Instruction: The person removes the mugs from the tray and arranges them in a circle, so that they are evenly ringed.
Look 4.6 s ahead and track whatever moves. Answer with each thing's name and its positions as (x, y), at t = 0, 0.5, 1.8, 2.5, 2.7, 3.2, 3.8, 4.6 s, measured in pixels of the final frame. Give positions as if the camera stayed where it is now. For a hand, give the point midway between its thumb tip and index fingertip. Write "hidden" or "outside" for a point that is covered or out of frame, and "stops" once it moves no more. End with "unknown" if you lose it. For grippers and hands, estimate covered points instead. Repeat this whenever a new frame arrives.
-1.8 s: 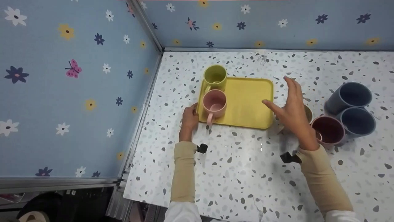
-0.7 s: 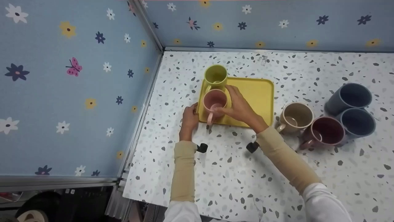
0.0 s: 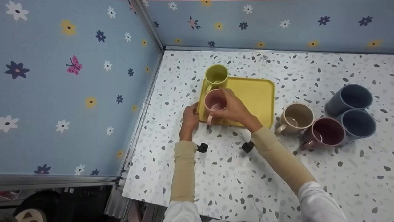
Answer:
pink mug: (216, 103) (218, 104) (234, 92) (248, 88) (251, 87) (260, 84) (272, 82) (287, 84)
right hand: (209, 99) (210, 100) (229, 87) (243, 82) (246, 81) (254, 79) (268, 75) (284, 76)

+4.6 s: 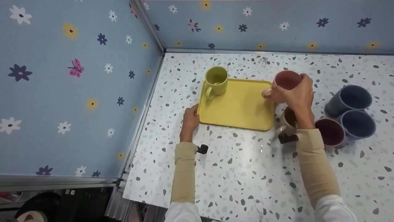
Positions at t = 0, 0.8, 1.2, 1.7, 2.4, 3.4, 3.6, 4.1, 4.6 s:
pink mug: (286, 85) (292, 92) (296, 93) stops
right hand: (283, 77) (290, 84) (295, 85) (294, 88) (295, 80) (238, 72) (230, 77) (218, 75) (212, 72)

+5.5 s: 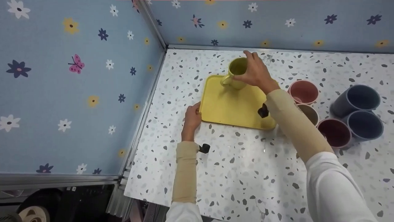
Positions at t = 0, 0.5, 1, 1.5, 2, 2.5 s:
yellow-green mug: (239, 73) (271, 64) (299, 68) (321, 76) (321, 80) (326, 83)
right hand: (234, 62) (269, 50) (302, 54) (323, 64) (319, 70) (325, 72)

